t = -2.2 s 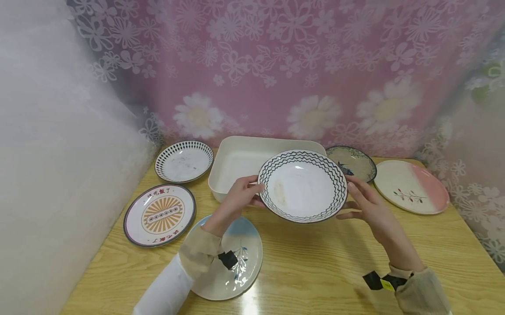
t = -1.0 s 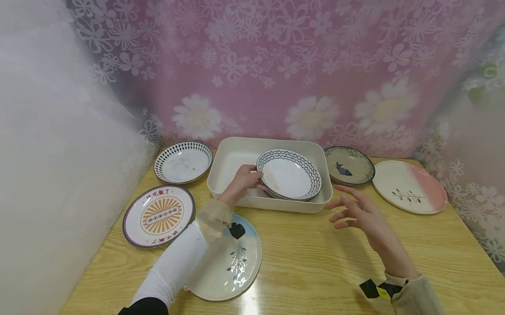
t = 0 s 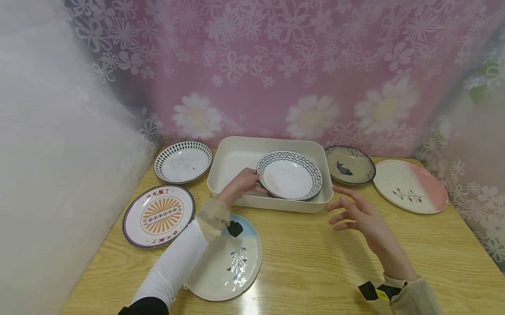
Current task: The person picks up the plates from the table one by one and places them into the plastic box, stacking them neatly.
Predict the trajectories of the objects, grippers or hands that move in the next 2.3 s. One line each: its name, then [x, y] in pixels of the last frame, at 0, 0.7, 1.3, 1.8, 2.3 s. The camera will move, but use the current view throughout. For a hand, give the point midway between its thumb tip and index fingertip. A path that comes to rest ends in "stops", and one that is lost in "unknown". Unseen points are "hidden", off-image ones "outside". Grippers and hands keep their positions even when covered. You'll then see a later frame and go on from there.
left hand: [268, 175] [269, 177] [264, 173] [266, 164] [278, 167]
right hand: [339, 192] [335, 197] [334, 198] [348, 190] [385, 172]

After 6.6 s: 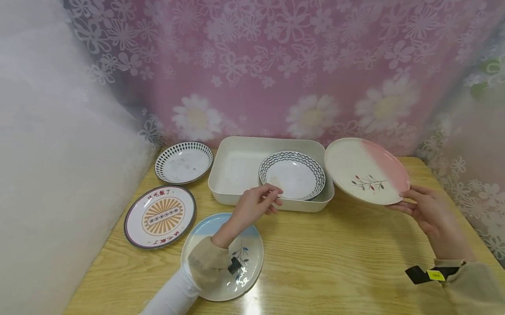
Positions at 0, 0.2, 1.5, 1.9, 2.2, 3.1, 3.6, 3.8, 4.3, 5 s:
pink and cream plate: [367, 171] [342, 176] [303, 200] [300, 190] [300, 181] [292, 161] [291, 169] [291, 171] stops
left hand: [286, 193] [289, 188] [270, 197] [267, 190] [267, 180] [267, 164] [267, 169] [267, 170] stops
right hand: [400, 185] [379, 187] [345, 204] [342, 194] [342, 184] [347, 172] [347, 178] [346, 179] [345, 181] [343, 183]

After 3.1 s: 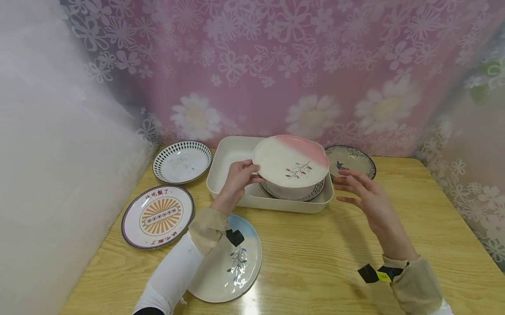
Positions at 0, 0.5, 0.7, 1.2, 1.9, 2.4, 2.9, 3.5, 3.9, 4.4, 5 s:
pink and cream plate: [291, 162] [290, 170] [290, 172] stops
left hand: [266, 165] [267, 169] [266, 171] [266, 173] [267, 174] [269, 177] [270, 179] [262, 167] [266, 165] [273, 169] [275, 181]
right hand: [347, 174] [346, 179] [346, 180] [345, 183] [343, 184] [343, 185] [342, 185] [348, 183] [357, 178] [375, 168] [379, 175]

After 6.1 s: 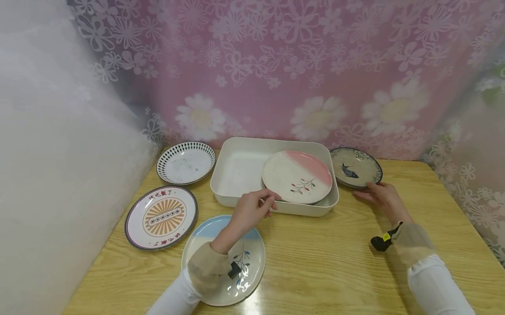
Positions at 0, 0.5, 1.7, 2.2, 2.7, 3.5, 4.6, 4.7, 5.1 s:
beige plate with blue fish: [356, 167] [355, 168] [358, 170] [368, 171] [364, 172] [354, 175] [314, 211] [312, 214] [306, 226]
left hand: [282, 198] [283, 199] [282, 200] [283, 201] [285, 201] [286, 198] [280, 195] [279, 198] [277, 217]
right hand: [373, 182] [372, 182] [376, 184] [389, 184] unknown

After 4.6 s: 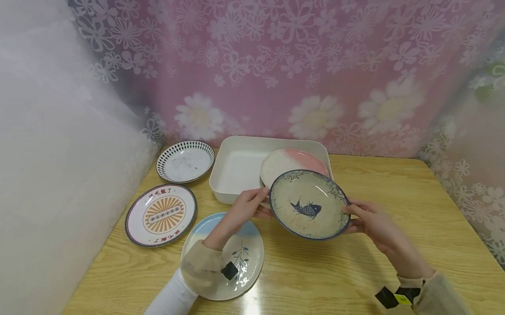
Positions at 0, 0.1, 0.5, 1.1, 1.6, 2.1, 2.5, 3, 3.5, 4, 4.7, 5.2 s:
beige plate with blue fish: [309, 205] [307, 208] [301, 220] [299, 220] [299, 205] [299, 178] [297, 167] [297, 171] stops
left hand: [278, 192] [277, 195] [275, 213] [272, 212] [270, 202] [272, 178] [275, 169] [278, 170] [278, 172] [280, 172] [280, 173] [271, 162]
right hand: [342, 203] [341, 205] [336, 212] [335, 211] [340, 199] [345, 192] [341, 196] [339, 199] [338, 201] [338, 203] [334, 205] [334, 207]

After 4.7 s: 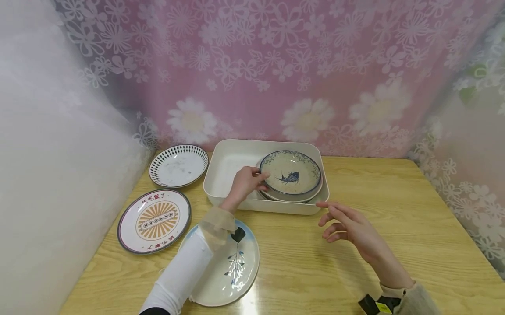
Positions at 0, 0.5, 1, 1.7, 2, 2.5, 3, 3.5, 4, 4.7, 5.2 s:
blue and cream plate: [222, 262] [222, 262] [222, 262] [222, 262] [222, 262] [217, 262] [218, 262] [218, 260] [220, 259] [231, 251] [254, 244]
left hand: [274, 175] [264, 165] [237, 169] [191, 228] [185, 248] [187, 253] [186, 251] [191, 243] [192, 241] [200, 230] [221, 222]
right hand: [327, 206] [327, 208] [322, 206] [307, 207] [305, 208] [302, 211] [296, 220] [296, 222] [297, 223] [294, 222] [298, 228]

